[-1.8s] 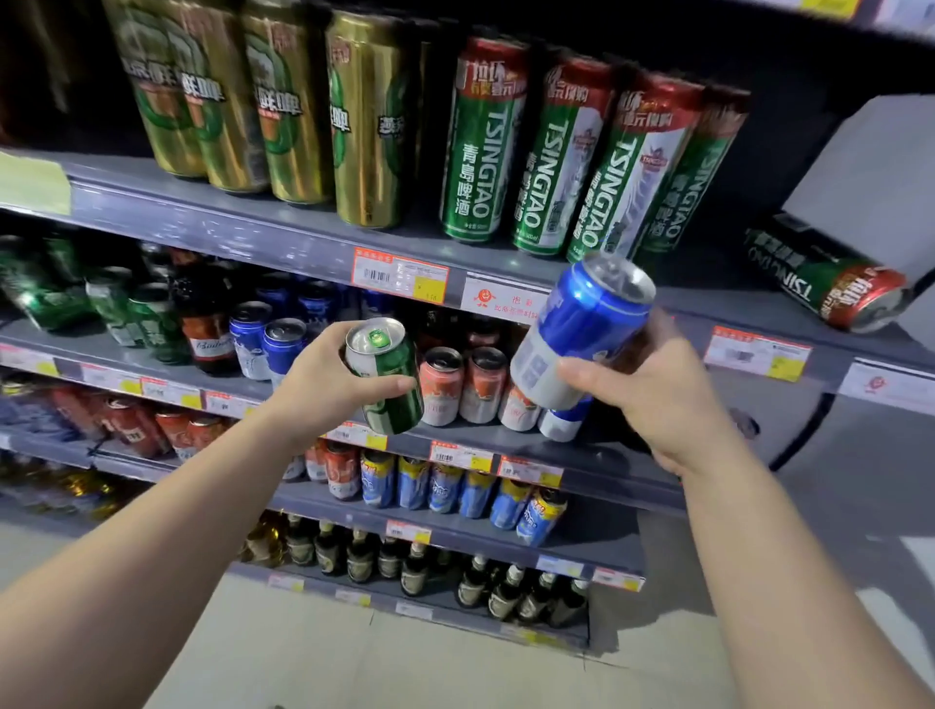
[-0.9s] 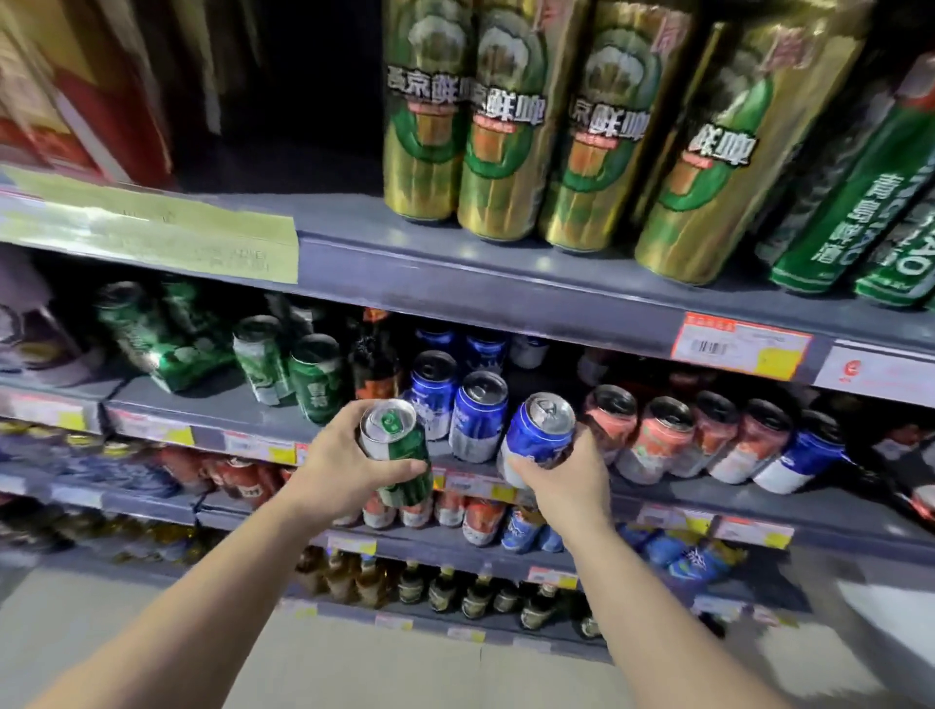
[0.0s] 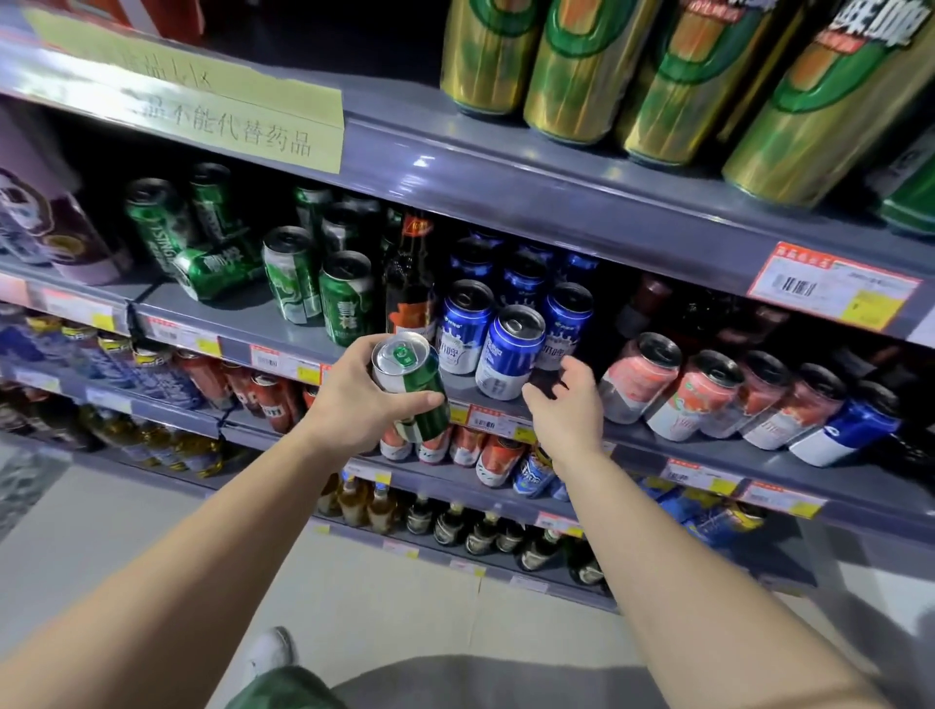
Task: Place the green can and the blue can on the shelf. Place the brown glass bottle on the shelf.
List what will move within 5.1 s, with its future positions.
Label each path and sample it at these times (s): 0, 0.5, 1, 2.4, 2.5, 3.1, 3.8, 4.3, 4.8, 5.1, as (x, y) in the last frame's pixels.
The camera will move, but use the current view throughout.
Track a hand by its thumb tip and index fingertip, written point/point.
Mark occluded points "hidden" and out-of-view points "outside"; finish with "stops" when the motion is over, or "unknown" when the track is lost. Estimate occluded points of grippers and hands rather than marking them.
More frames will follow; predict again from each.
small green can: (411, 386) (305, 334) (286, 292) hidden hidden hidden hidden hidden hidden hidden
brown Budweiser bottle: (411, 281) (411, 281) (413, 297) outside outside outside (910, 493) (869, 468) (859, 477) (862, 470)
brown Budweiser bottle: hidden hidden hidden hidden hidden hidden outside (920, 473) outside outside
left hand: (441, 395)/(407, 343) (337, 335)/(293, 294) (321, 296)/(277, 260) outside outside outside outside outside outside/(932, 470) outside
right hand: (524, 385)/(555, 357) (459, 388)/(456, 372) (398, 243)/(428, 253) outside outside outside outside (934, 506)/outside outside outside

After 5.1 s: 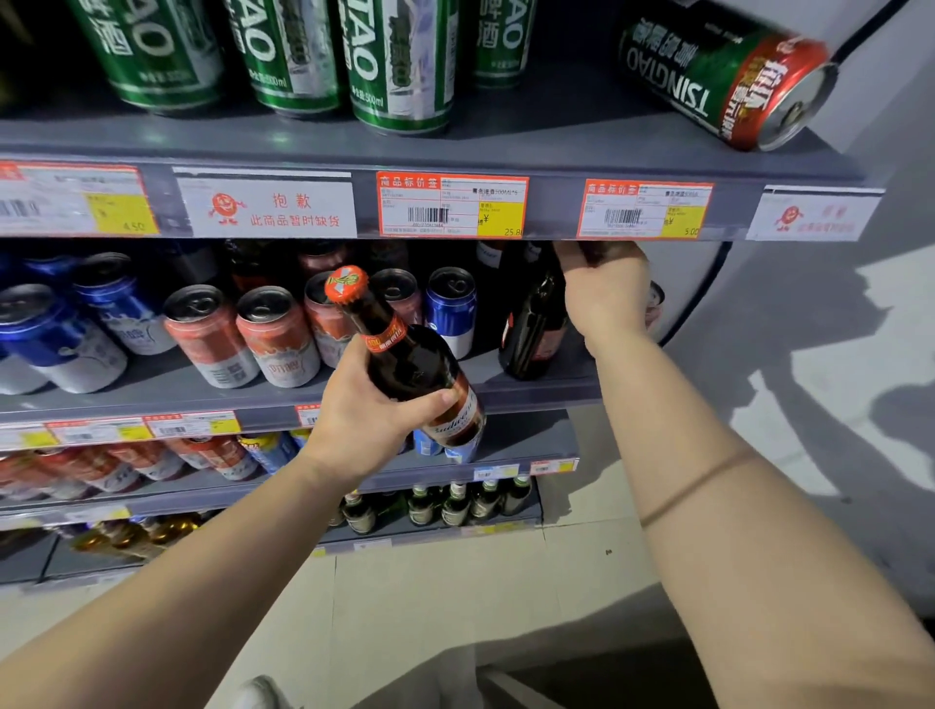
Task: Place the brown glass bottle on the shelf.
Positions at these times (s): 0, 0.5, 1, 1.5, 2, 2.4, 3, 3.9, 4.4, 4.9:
brown Budweiser bottle: (413, 365) (404, 386) (387, 371) (382, 363) (381, 367) (378, 370) (447, 369) (563, 314) stops
brown Budweiser bottle: (536, 319) (533, 309) (518, 292) (508, 290) stops
pink and white can: (652, 303) (652, 303) (652, 303) (652, 303) (652, 303) (652, 303) (652, 303) (652, 303) (626, 317) (619, 361)
left hand: (452, 392)/(415, 343) (444, 418)/(411, 369) (429, 402)/(397, 355) (423, 392)/(392, 344) (420, 397)/(395, 350) (417, 402)/(391, 355) (489, 403)/(455, 334) (473, 383)/(456, 337) (451, 385)/(438, 358) (469, 385)/(438, 340)
right hand: (559, 236)/(562, 245) (517, 352)/(549, 324) (494, 330)/(536, 308) (477, 330)/(521, 307) (477, 337)/(518, 312) (483, 325)/(519, 305) (448, 425)/(455, 345) (525, 322)/(579, 311) (600, 336)/(662, 320) (577, 366)/(629, 359)

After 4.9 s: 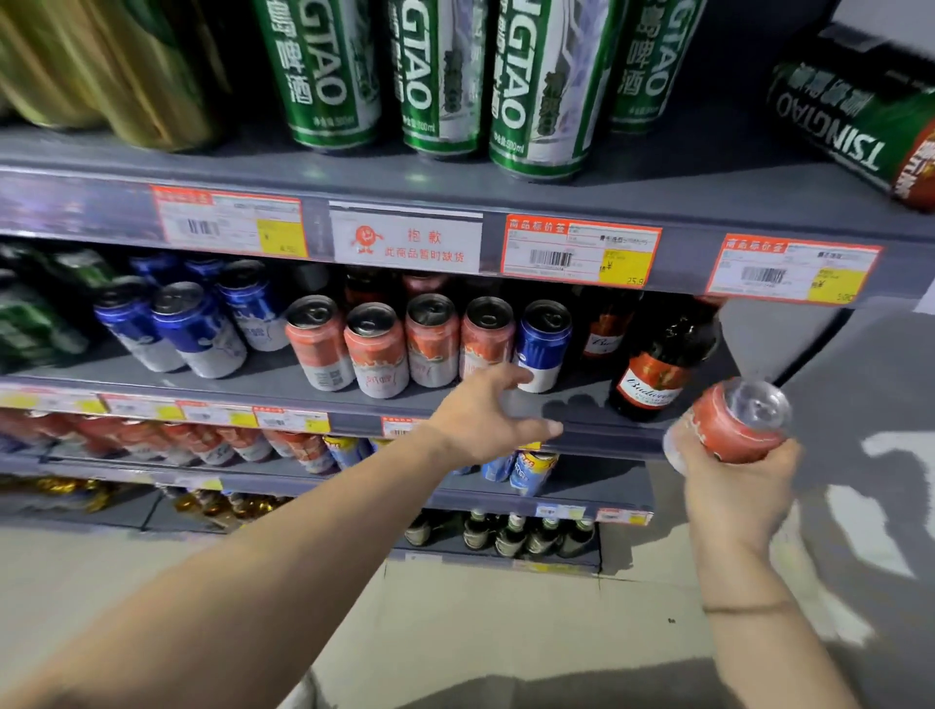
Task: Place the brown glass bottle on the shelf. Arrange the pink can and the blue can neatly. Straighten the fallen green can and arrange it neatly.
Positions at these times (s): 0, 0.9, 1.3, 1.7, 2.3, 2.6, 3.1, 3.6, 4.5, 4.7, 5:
pink and white can: (729, 425) (254, 343) (260, 336) (255, 329) stops
blue and white can: (541, 346) (541, 346) (552, 343) (510, 374) (191, 351) (199, 339) (157, 339) stops
tall green Tsingtao can: (865, 120) (865, 120) (865, 120) (865, 120) (865, 120) (865, 120) (865, 120) (865, 120) (881, 113) (910, 55) (767, 27)
left hand: (557, 426)/(528, 373) (294, 347)/(249, 327) (287, 376)/(250, 329) (245, 392)/(214, 341) (92, 381)/(115, 350) (90, 394)/(113, 351) (62, 360)/(78, 313) (103, 266)/(135, 196) (524, 175)/(522, 110) (541, 152)/(540, 84) (543, 158)/(547, 89)
right hand: (676, 421)/(739, 423) (383, 401)/(393, 358) (506, 356)/(552, 350) (452, 391)/(517, 349) (99, 366)/(157, 325) (117, 352)/(177, 309) (95, 361)/(129, 318) (167, 251)/(142, 231) (860, 172)/outside (893, 28)/outside outside

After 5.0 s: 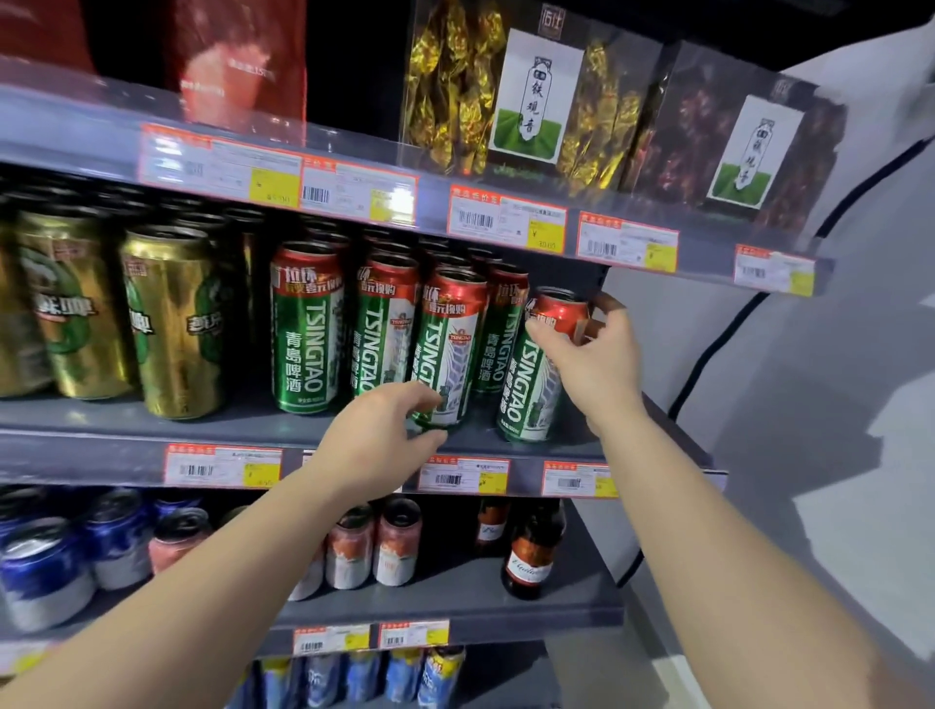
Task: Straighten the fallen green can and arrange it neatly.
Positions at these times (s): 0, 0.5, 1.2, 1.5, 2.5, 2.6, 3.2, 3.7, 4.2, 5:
tall green Tsingtao can: (541, 365) (513, 354) (511, 379) stops
brown Budweiser bottle: hidden hidden hidden hidden (273, 500) (273, 500) (273, 500) (273, 500) (273, 500) (275, 522)
pink and white can: (299, 550) (299, 550) (299, 550) (299, 550) (296, 549) (300, 548) (347, 541) (347, 541) (331, 536) (328, 545)
pink and white can: (397, 541) (397, 541) (397, 541) (397, 541) (397, 541) (397, 541) (460, 557) (437, 534) (435, 520) (388, 540)
left hand: (441, 426)/(440, 388) (457, 452)/(465, 401) (363, 467)/(358, 442) (275, 623)/(270, 559) (238, 581)/(254, 519) (235, 575)/(251, 527) (232, 568)/(247, 521) (231, 571)/(247, 522) (229, 561)/(246, 521) (232, 565)/(224, 526)
right hand: (530, 319)/(583, 294) (490, 387)/(525, 368) (462, 490)/(461, 489) (405, 591)/(404, 579) (263, 551)/(314, 524) (270, 552)/(315, 531) (374, 563)/(414, 523) (383, 548)/(415, 497) (327, 545)/(360, 511) (262, 486)/(307, 464)

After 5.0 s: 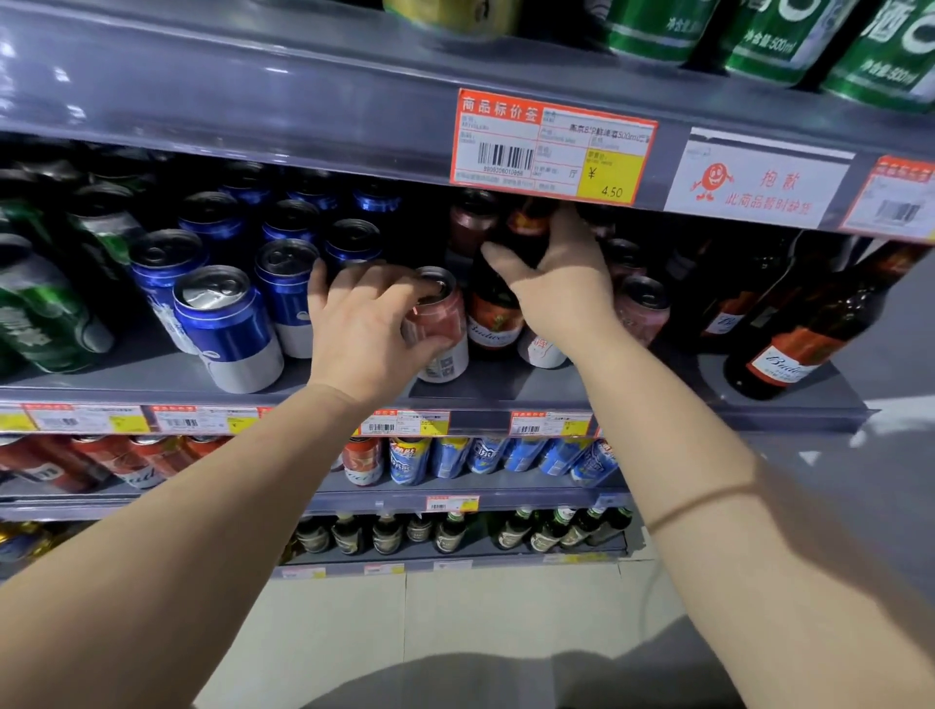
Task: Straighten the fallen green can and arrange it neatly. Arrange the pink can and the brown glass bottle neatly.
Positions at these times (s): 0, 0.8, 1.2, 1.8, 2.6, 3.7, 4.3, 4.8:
pink and white can: hidden hidden hidden (380, 319) (493, 243) stops
brown Budweiser bottle: (501, 289) (847, 355) (759, 330) (761, 319) stops
pink and white can: (438, 325) (449, 330) (447, 328) (449, 330) (449, 330) (487, 305) (495, 318) (493, 311)
pink and white can: (542, 345) (542, 345) (542, 345) (542, 345) (542, 345) (555, 318) stops
pink and white can: (638, 310) (638, 310) (638, 310) (638, 310) (638, 310) hidden (606, 323) (605, 319)
left hand: (451, 339)/(428, 293) (464, 343)/(447, 290) (462, 341)/(432, 285) (418, 345)/(352, 288) (428, 337)/(424, 289) (509, 351)/(455, 313) (508, 367)/(468, 324) (512, 363)/(484, 306)
right hand: (486, 237)/(530, 214) (845, 318)/(885, 337) (772, 265)/(815, 264) (529, 345)/(545, 309) (558, 356)/(573, 349) (544, 307)/(575, 261) (602, 261)/(617, 223) (671, 260)/(610, 275)

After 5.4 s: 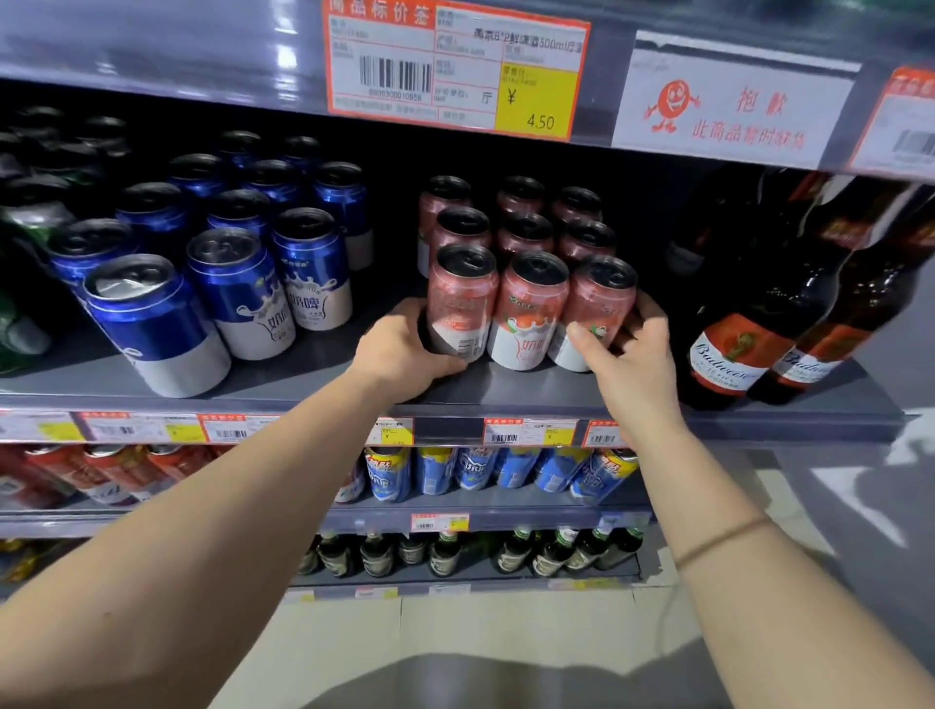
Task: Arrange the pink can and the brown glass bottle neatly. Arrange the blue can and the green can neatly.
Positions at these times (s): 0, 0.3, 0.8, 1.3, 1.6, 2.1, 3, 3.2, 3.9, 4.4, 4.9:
brown Budweiser bottle: (843, 310) (843, 310) (843, 310) (843, 310) (843, 310) (843, 310) (843, 310) (843, 310) (824, 310) (840, 291) (830, 294)
brown Budweiser bottle: (763, 310) (763, 310) (763, 310) (763, 310) (763, 310) (763, 310) (763, 310) (763, 310) (741, 309) (754, 292) (756, 293)
left hand: (465, 364)/(433, 311) (473, 362)/(430, 309) (457, 361)/(432, 322) (467, 380)/(439, 317) (469, 368)/(434, 328) (455, 362)/(439, 313) (517, 369)/(466, 313) (637, 410)/(584, 353) (724, 397)/(686, 345) (766, 376)/(676, 342) (744, 379)/(688, 350)
right hand: (569, 325)/(618, 299) (565, 352)/(605, 316) (559, 351)/(603, 328) (559, 361)/(606, 328) (561, 362)/(608, 325) (554, 368)/(608, 325) (593, 381)/(649, 328) (663, 415)/(688, 380) (752, 384)/(808, 365) (777, 377)/(803, 341) (773, 375)/(800, 336)

